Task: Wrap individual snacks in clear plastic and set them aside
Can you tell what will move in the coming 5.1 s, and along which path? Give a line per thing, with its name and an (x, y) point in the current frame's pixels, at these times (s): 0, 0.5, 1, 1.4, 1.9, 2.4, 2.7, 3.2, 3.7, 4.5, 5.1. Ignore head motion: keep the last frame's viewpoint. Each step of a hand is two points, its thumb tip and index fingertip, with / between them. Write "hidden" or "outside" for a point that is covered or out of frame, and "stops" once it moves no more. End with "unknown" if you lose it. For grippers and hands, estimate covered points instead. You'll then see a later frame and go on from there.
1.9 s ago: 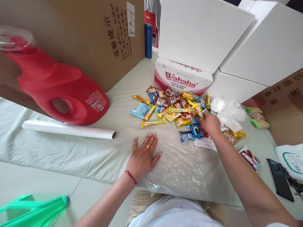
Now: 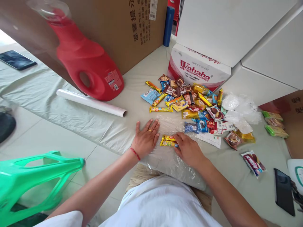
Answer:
pair of yellow snack bars: (169, 141) (173, 143) (173, 143) (173, 143) (173, 143) (174, 144) (172, 146) (169, 146) (169, 147) (173, 149) (173, 149)
yellow-orange snack bar: (174, 101) (171, 101) (159, 107) (158, 107) (171, 136) (172, 138) (172, 138) (170, 138) (170, 138) (177, 138) (177, 138)
yellow snack bar: (161, 109) (161, 109) (161, 109) (158, 111) (170, 139) (172, 141) (172, 141) (170, 141) (169, 141) (175, 142) (175, 142)
clear plastic wrap sheet: (171, 154) (171, 154) (171, 154) (171, 154) (171, 154) (171, 154) (171, 154) (171, 154) (171, 154) (171, 154) (175, 142)
left hand: (158, 134)/(161, 123) (158, 134)/(160, 123) (158, 134)/(160, 123) (158, 134)/(160, 123) (158, 134)/(161, 123) (158, 134)/(160, 123) (158, 134)/(161, 123) (158, 134)/(161, 123) (158, 134)/(160, 123) (146, 149)/(159, 140) (145, 152)/(148, 152)
right hand: (176, 148)/(173, 136) (176, 100)/(174, 98) (161, 113)/(161, 104) (163, 113)/(162, 106) (174, 148)/(174, 136) (176, 148)/(175, 135) (171, 149)/(173, 135) (168, 148)/(171, 135) (171, 151)/(171, 135) (184, 182)/(180, 167) (196, 166)/(190, 166)

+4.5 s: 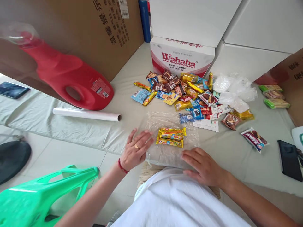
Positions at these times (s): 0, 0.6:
left hand: (145, 146)/(155, 135) (144, 149)/(147, 148)
right hand: (185, 169)/(179, 156) (194, 153)/(190, 154)

